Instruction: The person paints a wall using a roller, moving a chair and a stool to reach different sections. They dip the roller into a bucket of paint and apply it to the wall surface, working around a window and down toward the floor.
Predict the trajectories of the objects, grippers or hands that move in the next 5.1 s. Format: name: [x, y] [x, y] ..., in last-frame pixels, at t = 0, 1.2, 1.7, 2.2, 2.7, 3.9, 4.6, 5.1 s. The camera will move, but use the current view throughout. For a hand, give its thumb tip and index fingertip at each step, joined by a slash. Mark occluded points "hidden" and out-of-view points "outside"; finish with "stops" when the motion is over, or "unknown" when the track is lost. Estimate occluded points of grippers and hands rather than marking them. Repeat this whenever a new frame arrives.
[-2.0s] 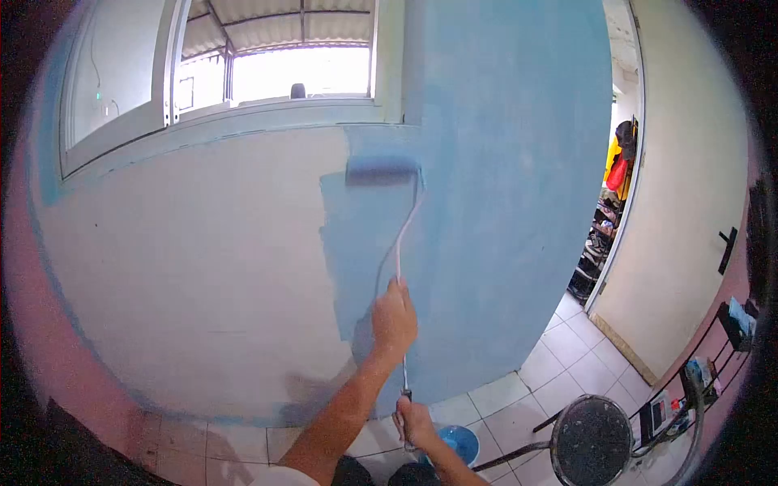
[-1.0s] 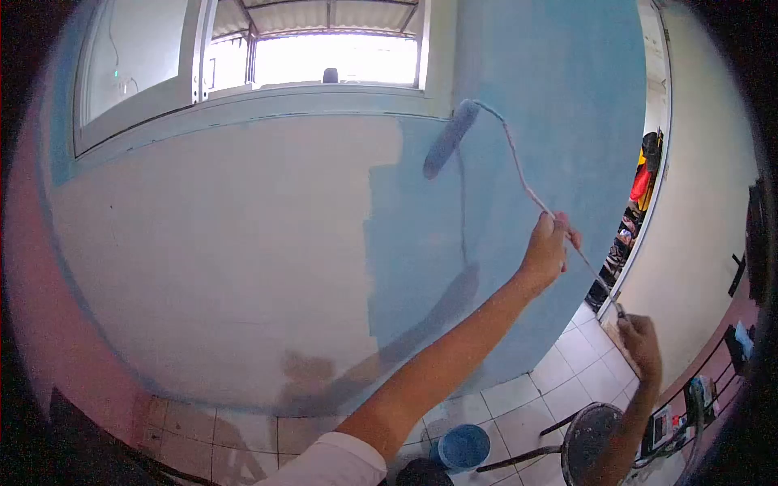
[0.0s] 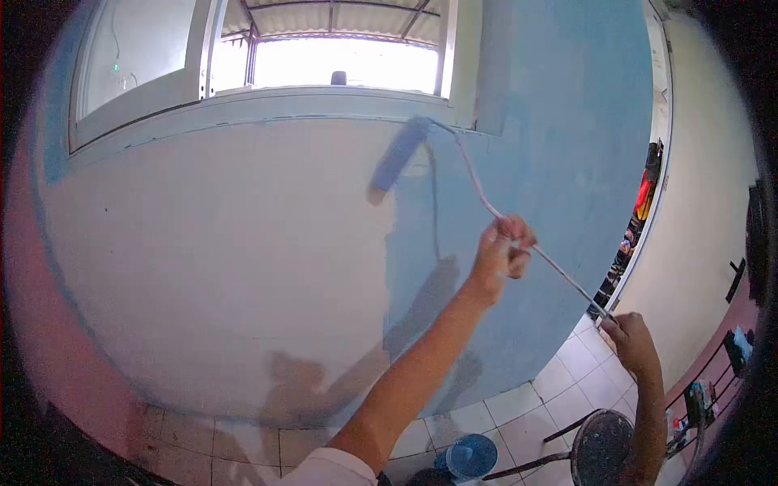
long-handled paint roller: [492, 211] [494, 231] [498, 315] [418, 329] [384, 253] [398, 246] [389, 280] [390, 371]
left hand: [507, 214]/[512, 237] [514, 237]/[508, 258] [506, 322]/[501, 343] [417, 339]/[425, 363] [388, 277]/[383, 288] [404, 266]/[397, 279] [400, 305]/[392, 306] [397, 383]/[392, 383]
right hand: [601, 323]/[615, 341] [600, 351]/[615, 371] [545, 442]/[547, 450] outside [380, 424]/[375, 448] [385, 411]/[381, 436] [378, 435]/[380, 435] [387, 474]/[387, 481]

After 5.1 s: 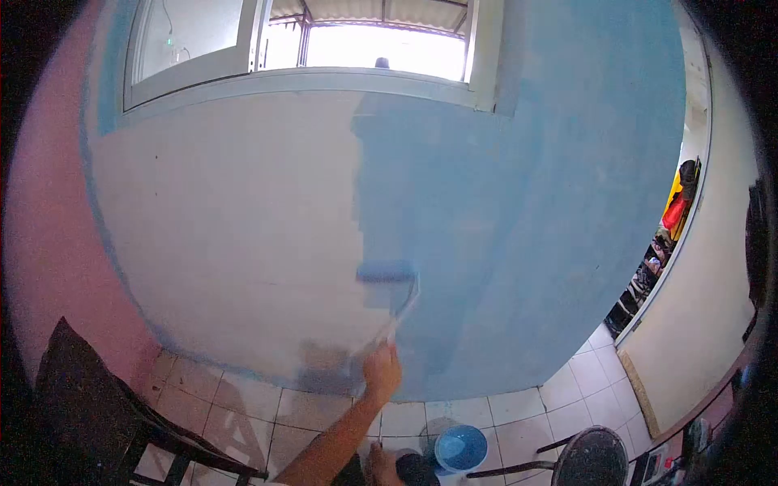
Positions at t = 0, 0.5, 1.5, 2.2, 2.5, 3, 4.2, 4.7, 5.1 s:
long-handled paint roller: [391, 335] [424, 328] [463, 278] [389, 326] [390, 380] [366, 366] [378, 273] [418, 413] [409, 388]
left hand: [394, 343]/[390, 344] [429, 336]/[427, 343] [467, 296]/[460, 304] [390, 341]/[389, 346] [391, 382]/[390, 389] [367, 366]/[365, 373] [382, 288]/[384, 299] [424, 406]/[432, 417] [408, 386]/[413, 392]
right hand: [369, 442]/[367, 449] [403, 455]/[396, 472] [434, 430]/[425, 453] [383, 447]/[383, 461] [378, 477]/outside [347, 463]/[344, 476] [384, 435]/[383, 443] outside [455, 471]/[468, 475]

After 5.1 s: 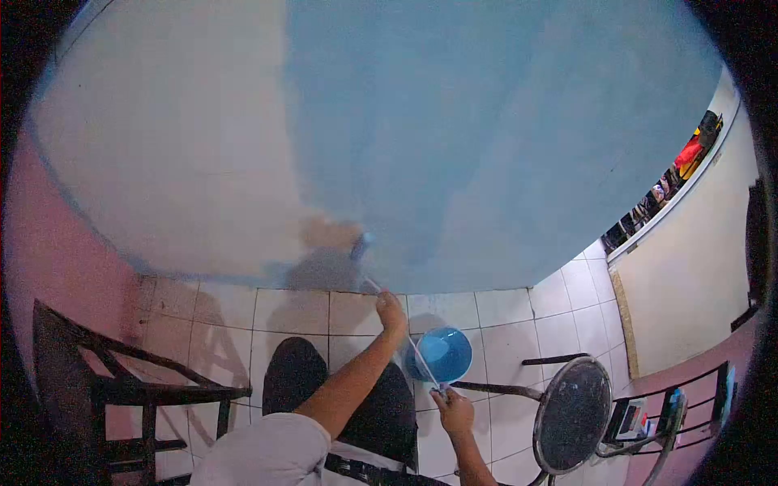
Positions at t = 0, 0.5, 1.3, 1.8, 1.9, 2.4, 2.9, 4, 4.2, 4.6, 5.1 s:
long-handled paint roller: [384, 293] [396, 289] [394, 298] [334, 278] [342, 272] [367, 243] [351, 260] [360, 284] [394, 328] [470, 389] [454, 380]
left hand: [384, 289]/[391, 296] [394, 292]/[400, 296] [400, 287]/[411, 298] [351, 275]/[360, 280] [358, 268]/[367, 273] [378, 242]/[387, 246] [364, 251]/[378, 258] [374, 287]/[382, 294] [408, 335]/[414, 345] [419, 376]/[422, 380] [324, 343]/[331, 348]
right hand: [433, 395]/[448, 399] [436, 396]/[450, 404] [493, 395]/[516, 394] [471, 323]/[480, 322] [474, 311]/[478, 310] [485, 275]/[485, 280] [474, 281]/[481, 278] [477, 364]/[483, 352] [462, 460]/[470, 439] [491, 482]/[502, 459] [482, 428]/[485, 415]

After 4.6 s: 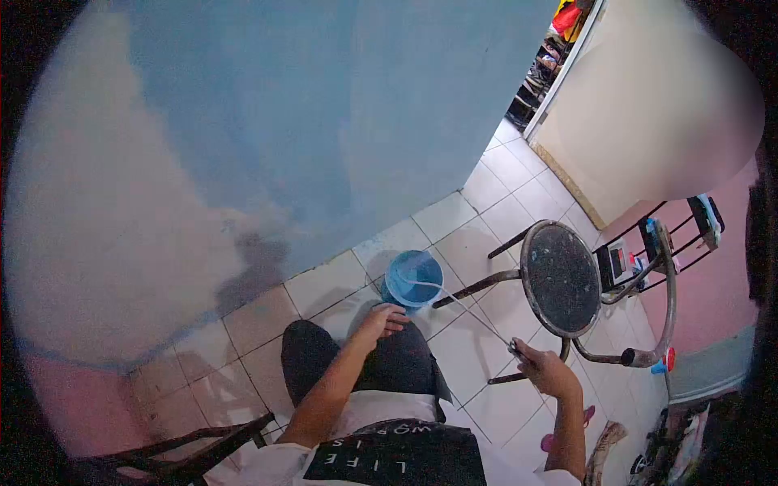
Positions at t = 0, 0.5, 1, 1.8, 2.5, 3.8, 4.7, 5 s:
long-handled paint roller: [447, 293] [430, 295] [439, 298] [447, 293] [442, 294] [440, 300] [455, 301] [466, 299]
left hand: [395, 308]/[402, 311] [296, 326]/[305, 327] [296, 324]/[306, 325] [322, 319]/[331, 319] [313, 321]/[321, 323] [322, 317]/[330, 318] [332, 317]/[341, 319] [327, 318]/[338, 319]
right hand: [523, 368]/[518, 342] [482, 325]/[478, 313] [499, 330]/[496, 316] [521, 357]/[530, 346] [470, 302]/[470, 300] [485, 371]/[483, 343] [496, 404]/[490, 375] [498, 406]/[495, 377]

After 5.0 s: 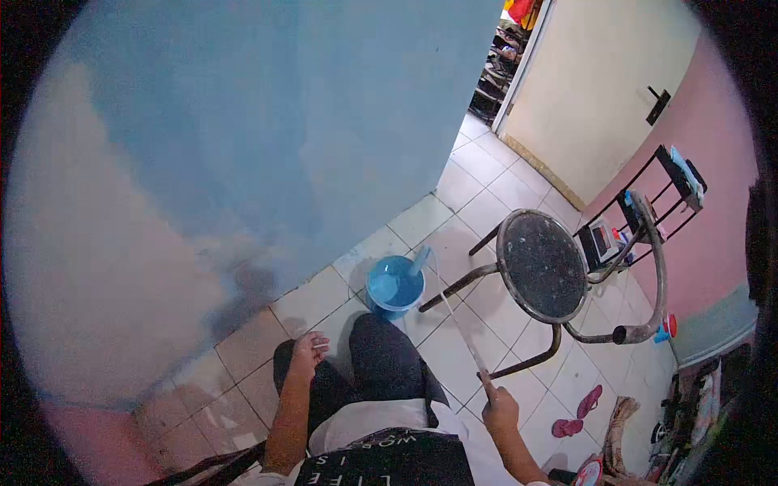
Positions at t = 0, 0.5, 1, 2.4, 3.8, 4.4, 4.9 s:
long-handled paint roller: [445, 300] [432, 304] [406, 309] [398, 323] [321, 293] [321, 285] [317, 291]
left hand: [311, 335]/[322, 335] [316, 333]/[325, 333] [306, 340]/[315, 339] [277, 306]/[289, 306] [336, 306]/[343, 300] [326, 278]/[329, 284] [321, 288]/[321, 291]
right hand: [494, 402]/[486, 373] [495, 404]/[491, 376] [466, 398]/[463, 372] [459, 418]/[468, 412] [441, 327]/[441, 324] [405, 325]/[410, 315] [390, 341]/[398, 336]

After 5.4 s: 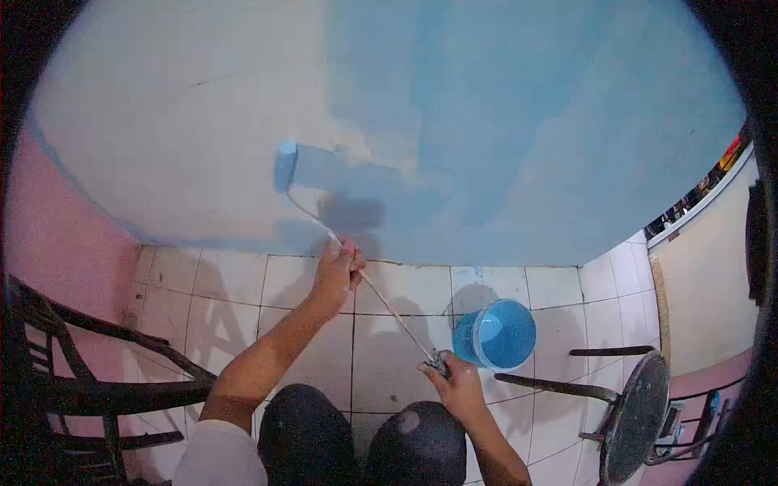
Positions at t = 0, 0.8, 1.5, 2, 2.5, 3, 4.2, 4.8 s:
long-handled paint roller: [334, 237] [334, 211] [402, 239] [455, 225] [429, 275] [425, 297] [364, 271] [354, 181]
left hand: [360, 247]/[360, 254] [357, 230]/[358, 234] [409, 270]/[406, 250] [458, 264]/[450, 246] [443, 300]/[436, 288] [438, 313]/[435, 312] [378, 293]/[377, 294] [360, 208]/[362, 217]
right hand: [429, 373]/[445, 372] [407, 357]/[416, 357] [404, 362]/[404, 371] [420, 355]/[415, 368] [405, 386]/[406, 390] [422, 400]/[423, 400] [396, 382]/[405, 381] [387, 343]/[389, 349]

